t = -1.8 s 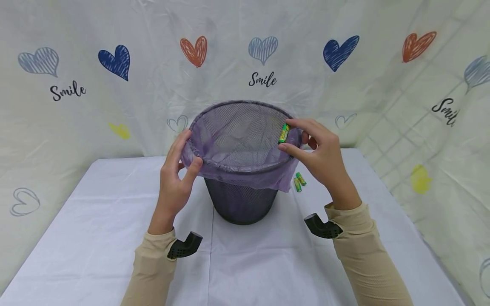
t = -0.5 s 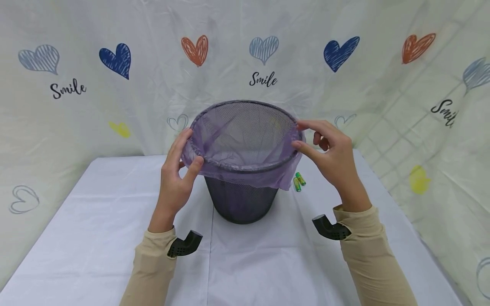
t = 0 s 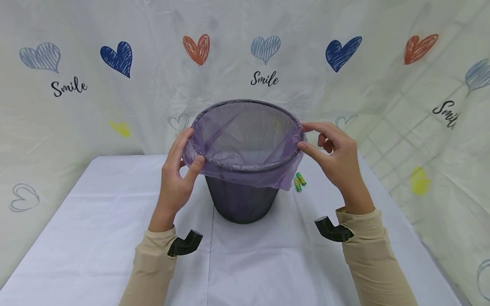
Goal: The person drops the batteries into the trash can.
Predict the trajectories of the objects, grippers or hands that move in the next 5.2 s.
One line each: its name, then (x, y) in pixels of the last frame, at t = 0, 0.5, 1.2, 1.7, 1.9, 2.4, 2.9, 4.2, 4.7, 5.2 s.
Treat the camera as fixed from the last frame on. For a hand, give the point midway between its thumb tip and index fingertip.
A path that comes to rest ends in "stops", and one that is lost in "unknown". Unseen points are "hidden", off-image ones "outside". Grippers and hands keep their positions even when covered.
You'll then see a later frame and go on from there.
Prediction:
right hand: (308, 136) (314, 139) (320, 143) (321, 147) (322, 148) (323, 152) (320, 156) (316, 161) stops

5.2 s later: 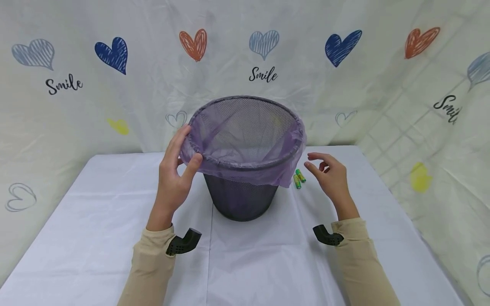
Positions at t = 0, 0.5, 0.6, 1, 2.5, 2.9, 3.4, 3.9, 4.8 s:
green and yellow battery: (301, 175) (301, 175) (301, 175) (301, 175) (301, 175) (301, 175) (300, 174) (306, 168) (313, 158)
right hand: (314, 159) (314, 160) (314, 161) (312, 164) (312, 174) (310, 176) (312, 176) (317, 171) (325, 162)

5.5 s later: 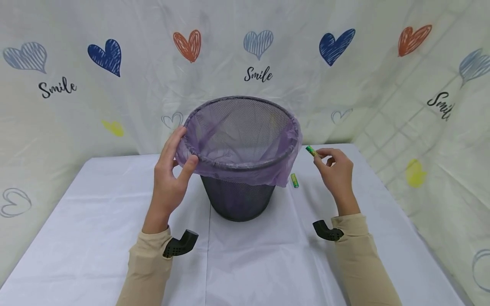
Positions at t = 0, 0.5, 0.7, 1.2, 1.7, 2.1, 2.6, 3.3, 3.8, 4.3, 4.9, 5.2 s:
green and yellow battery: (312, 152) (314, 147) (317, 144) (318, 142) (317, 142) (315, 142) (315, 142) (315, 143) (318, 141) (314, 139) (310, 134) (309, 131)
right hand: (324, 155) (327, 150) (330, 148) (331, 146) (331, 145) (328, 146) (328, 146) (329, 148) (330, 147) (328, 145) (324, 138) (323, 136)

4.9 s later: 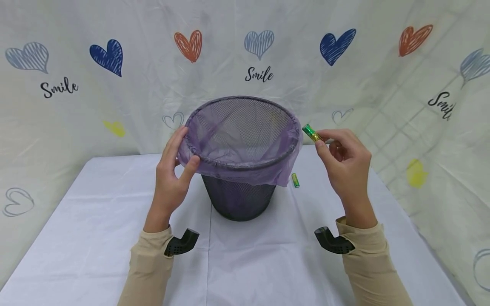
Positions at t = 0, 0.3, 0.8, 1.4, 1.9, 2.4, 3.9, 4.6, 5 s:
green and yellow battery: (311, 133) (310, 131) (305, 129) (298, 129) (291, 129) (285, 129) hidden hidden hidden
right hand: (325, 138) (324, 135) (320, 133) (312, 134) (306, 134) (300, 134) (305, 136) (314, 140) (316, 142)

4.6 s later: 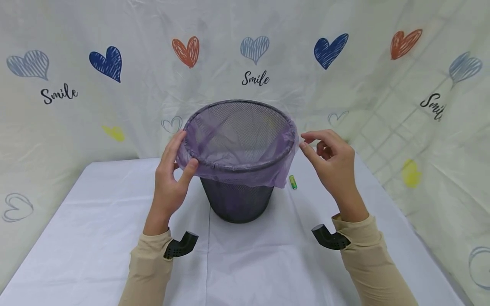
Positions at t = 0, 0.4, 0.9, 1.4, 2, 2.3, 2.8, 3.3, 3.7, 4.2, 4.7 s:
right hand: (309, 142) (311, 143) (314, 146) (317, 156) (308, 162) (307, 166) (303, 172) (301, 177) (302, 180) (302, 185) (305, 181)

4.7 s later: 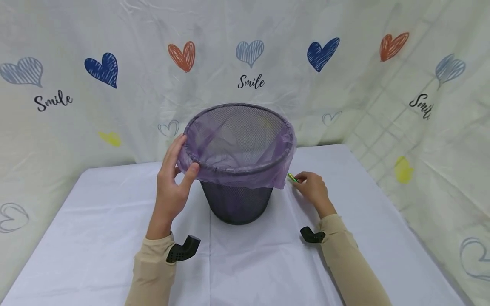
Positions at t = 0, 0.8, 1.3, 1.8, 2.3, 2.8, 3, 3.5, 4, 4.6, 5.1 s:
green and yellow battery: (293, 178) (301, 160) (302, 155) (302, 155) (306, 150) (305, 145) (304, 143) (302, 136) (296, 130) (279, 128) (274, 145)
right hand: (301, 181) (310, 164) (311, 159) (311, 158) (315, 155) (314, 149) (314, 147) (312, 140) (306, 134) (293, 130) (285, 132)

